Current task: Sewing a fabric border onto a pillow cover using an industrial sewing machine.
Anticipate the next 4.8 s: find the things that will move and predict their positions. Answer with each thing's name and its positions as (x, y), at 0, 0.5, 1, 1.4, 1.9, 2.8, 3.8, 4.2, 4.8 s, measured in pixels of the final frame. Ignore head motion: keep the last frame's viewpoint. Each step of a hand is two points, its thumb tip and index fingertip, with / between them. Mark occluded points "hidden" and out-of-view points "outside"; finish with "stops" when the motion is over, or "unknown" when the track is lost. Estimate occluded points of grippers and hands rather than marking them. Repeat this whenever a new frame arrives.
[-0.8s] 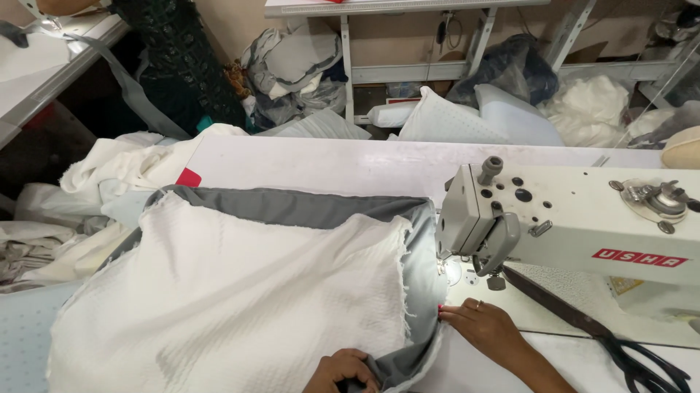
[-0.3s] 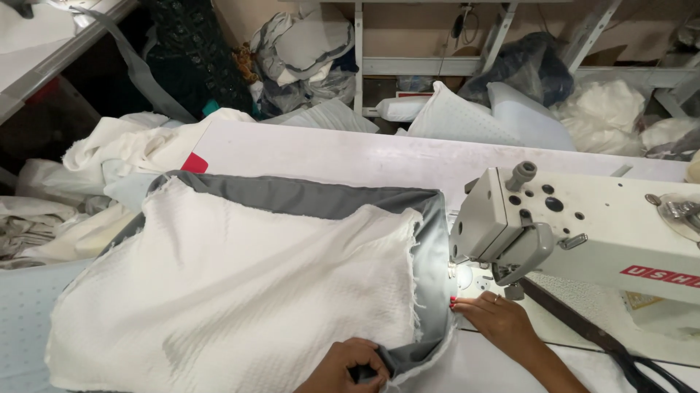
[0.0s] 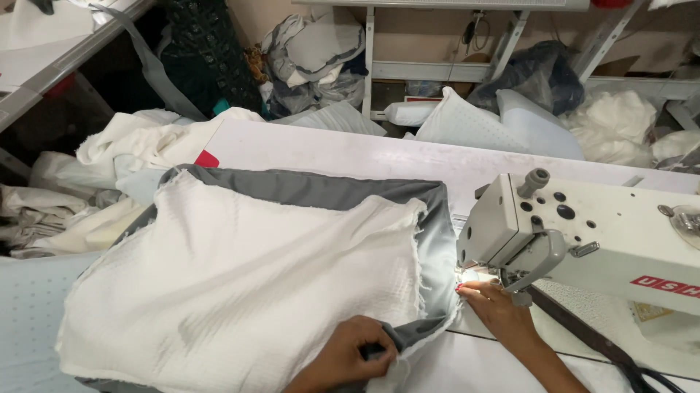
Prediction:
white pillow cover with grey border: (262, 284) (262, 284) (267, 290) (266, 287) (264, 280) (264, 277) (273, 266) (279, 262) (278, 263)
left hand: (393, 366)/(391, 362) outside outside (423, 392)/(424, 392) (441, 374)/(435, 374) (444, 379)/(440, 374) (454, 336)/(452, 322) (434, 336)/(441, 311) (441, 345)/(443, 331)
right hand: (467, 301)/(461, 290) (472, 344)/(452, 324) (475, 348)/(458, 331) (471, 336)/(462, 325) (473, 322)/(460, 309) (473, 365)/(455, 342) (471, 329)/(454, 309) (470, 333)/(464, 313) (466, 355)/(459, 331)

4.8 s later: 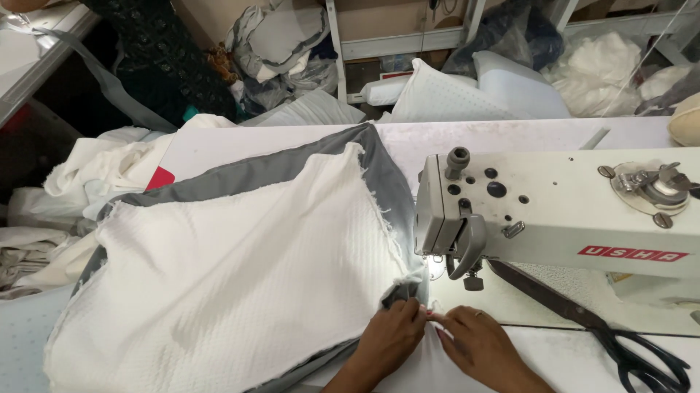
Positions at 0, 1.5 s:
left hand: (417, 327)/(418, 313) (414, 268)/(414, 262)
right hand: (442, 334)/(432, 311) (525, 329)/(520, 300)

